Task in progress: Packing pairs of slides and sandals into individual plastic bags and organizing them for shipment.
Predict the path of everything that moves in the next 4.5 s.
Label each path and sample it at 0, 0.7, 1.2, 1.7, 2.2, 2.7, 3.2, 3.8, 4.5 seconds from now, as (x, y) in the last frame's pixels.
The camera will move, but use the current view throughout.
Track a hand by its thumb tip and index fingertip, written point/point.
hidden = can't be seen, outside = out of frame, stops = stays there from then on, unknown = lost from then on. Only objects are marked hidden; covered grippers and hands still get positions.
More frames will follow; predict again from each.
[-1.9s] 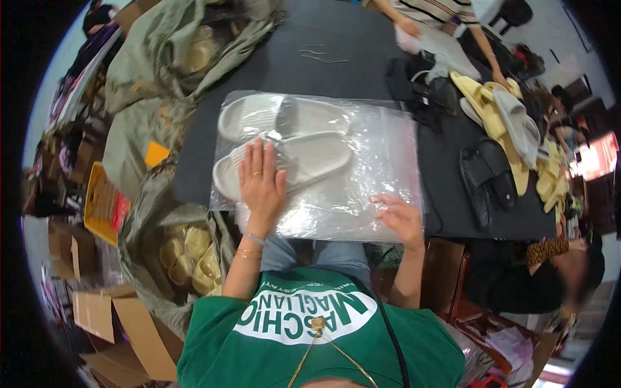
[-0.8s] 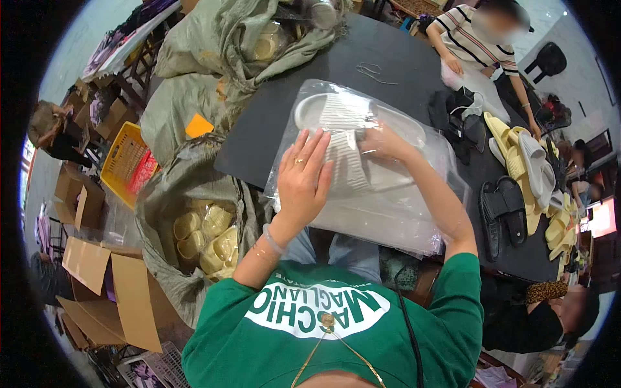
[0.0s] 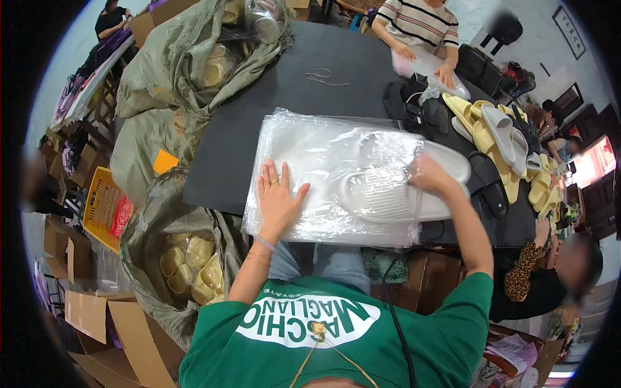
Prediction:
pair of white slides: (403, 179) (319, 176) (372, 173) (370, 172) (362, 169) (334, 161) stops
clear plastic bag: (335, 179) (396, 157) (317, 175) (321, 181) (328, 185) (327, 180) (330, 162) stops
bagged pair of yellow slides: (217, 66) (217, 66) (217, 66) (217, 66) (217, 66) (217, 66) (221, 59) (228, 55) (288, 60)
left hand: (306, 185)/(282, 164) (301, 201)/(293, 181) (301, 185)/(283, 164) (286, 129)/(267, 118) (283, 130)/(265, 119) (266, 131)/(263, 123) (227, 69)/(217, 56) (221, 62)/(215, 51) (338, 84)/(349, 75)
right hand: (409, 182)/(405, 171) (333, 180)/(337, 172) (371, 163)/(383, 162) (369, 163)/(382, 159) (362, 161)/(371, 153) (277, 109)/(281, 116) (253, 134)/(253, 135) (249, 137)/(250, 137) (247, 137)/(248, 138)

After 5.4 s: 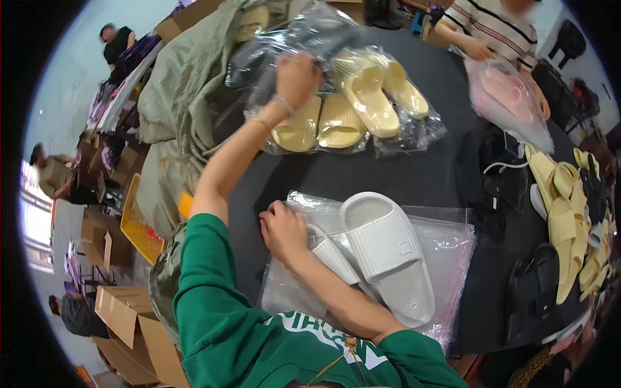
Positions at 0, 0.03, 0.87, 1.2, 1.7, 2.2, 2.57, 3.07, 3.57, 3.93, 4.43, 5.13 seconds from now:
bagged pair of black slides: (291, 47) (298, 48) (428, 125) stops
green woven sack: (194, 92) (194, 92) (207, 99) (226, 76) (193, 100) (172, 111) (186, 100) stops
bagged grey slides: hidden hidden (210, 100) (210, 100) (210, 100) (210, 100) (210, 100) (224, 94) (196, 97) (212, 97) (263, 76) (384, 49)
left hand: (306, 64)/(297, 58) (320, 75)/(313, 67) (170, 63)/(168, 63) (194, 58)/(202, 53) (131, 68)/(151, 45) (112, 137)/(104, 143) (231, 90)/(235, 79) (249, 104)/(244, 92) (241, 90)/(241, 87) (232, 101)/(226, 103) (207, 69)/(198, 61) (382, 24)/(367, 12)
right hand: (262, 225)/(263, 219) (262, 225)/(263, 219) (260, 223)/(261, 218) (262, 222)/(264, 217) (261, 222)/(262, 217) (249, 233)/(251, 229) (260, 224)/(262, 220) (264, 222)/(266, 216) (243, 229)/(246, 223) (245, 222)/(249, 215) (250, 224)/(252, 219) (261, 223)/(264, 219)

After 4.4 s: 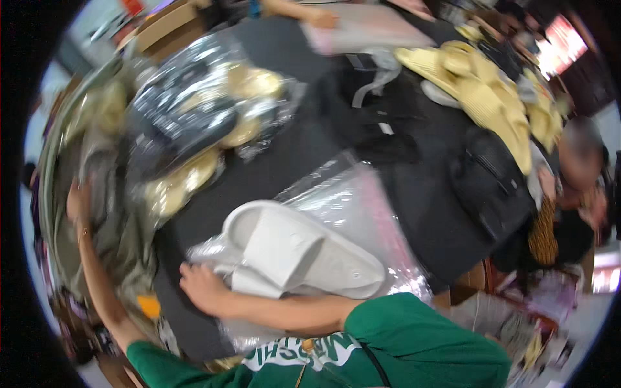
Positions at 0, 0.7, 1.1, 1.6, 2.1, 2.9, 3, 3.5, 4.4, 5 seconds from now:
pair of white slides: (296, 257) (296, 257) (296, 257) (296, 257) (296, 257) (296, 257) (296, 257) (296, 257) (431, 256) (554, 296)
bagged grey slides: (102, 175) (142, 88) (129, 91) (127, 142) stops
pair of black slides: hidden (72, 222) (72, 222) (98, 197) (100, 196) (143, 359) outside (147, 251) (182, 245) (182, 245)
clear plastic bag: hidden hidden (80, 217) (98, 196) (100, 196) (136, 346) outside (141, 246) (176, 247) (176, 247)
left hand: (66, 202)/(58, 199) (149, 53)/(137, 50) (129, 74)/(119, 69) (88, 208)/(83, 232) (97, 191)/(92, 206) outside/(150, 377) outside/(171, 386) (147, 296)/(159, 280) unknown
right hand: (181, 308)/(180, 302) (186, 301)/(185, 296) (187, 303)/(187, 299) (186, 307)/(183, 301) (184, 300)/(182, 296) (159, 308)/(156, 303) (172, 325)/(167, 316) (310, 304)/(306, 271) (399, 186)/(402, 166) (412, 293)/(407, 276)

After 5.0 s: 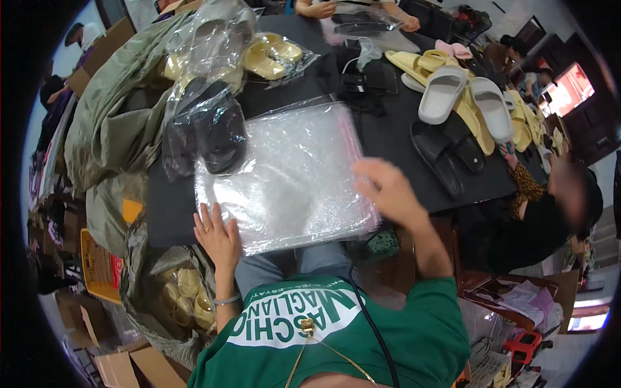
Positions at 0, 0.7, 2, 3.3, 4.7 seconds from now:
pair of black slides: (209, 126) (209, 126) (193, 149) (270, 183) (268, 178)
clear plastic bag: (204, 124) (204, 124) (185, 145) (278, 180) (273, 178)
left hand: (232, 221)/(215, 204) (201, 186)/(194, 181) (173, 183)/(171, 176) (215, 208)/(206, 195) (226, 212)/(216, 194)
right hand: (363, 182)/(361, 166) (350, 190)/(347, 180) (343, 194)/(341, 183) (375, 175)/(357, 174) (335, 187)/(338, 178)

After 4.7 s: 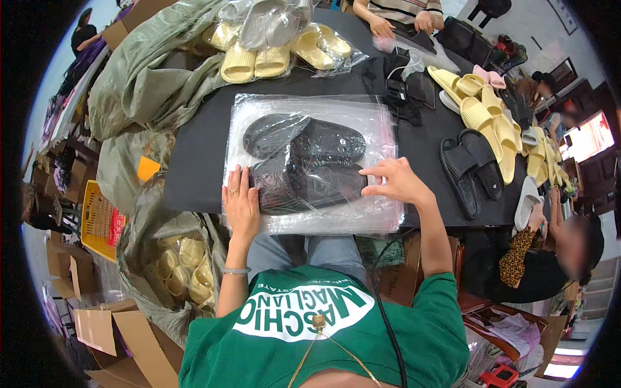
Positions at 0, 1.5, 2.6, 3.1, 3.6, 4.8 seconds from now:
pair of black slides: (303, 162) (306, 158) (307, 162) (348, 173) (288, 185) (345, 159)
clear plastic bag: (310, 163) (317, 160) (229, 221) (300, 164) (316, 155) (297, 164)
left hand: (254, 187)/(246, 168) (252, 187)/(230, 165) (279, 215)/(266, 187) (299, 222)/(286, 179) (281, 221)/(275, 193) (247, 102)/(246, 109)
right hand: (368, 184)/(372, 176) (302, 166)/(300, 151) (332, 159)/(348, 142) (348, 160)/(357, 161) (285, 179)/(298, 173) (344, 144)/(354, 142)

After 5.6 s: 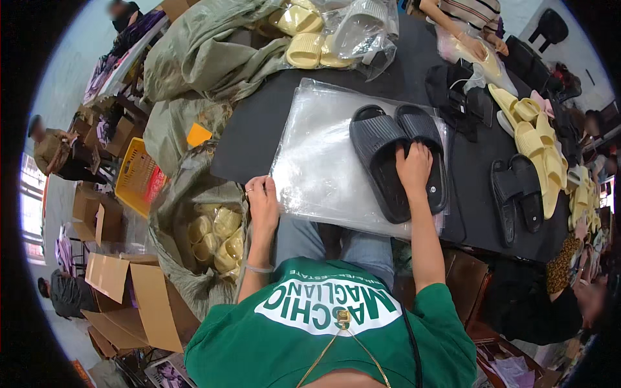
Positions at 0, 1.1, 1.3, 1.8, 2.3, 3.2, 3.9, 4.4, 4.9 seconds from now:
pair of black slides: (398, 160) (391, 168) (396, 167) (329, 164) (407, 122) (483, 165) stops
clear plastic bag: (349, 157) (351, 169) (356, 171) (370, 169) (349, 175) stops
bagged pair of yellow slides: (204, 238) (204, 238) (204, 238) (204, 238) (204, 238) (204, 238) (204, 238) (203, 234) (195, 213)
left hand: (277, 180)/(263, 172) (275, 186)/(259, 172) (303, 168)/(294, 145) (298, 178)/(289, 157) (300, 170)/(291, 149) (307, 168)/(296, 147) (222, 227)/(208, 233) (206, 238)/(207, 239) (118, 218)/(126, 211)
right hand: (400, 145)/(410, 147) (391, 154)/(402, 153) (395, 153)/(404, 154) (317, 158)/(325, 150) (403, 124)/(410, 118) (345, 124)/(342, 124) (326, 130)/(324, 130) stops

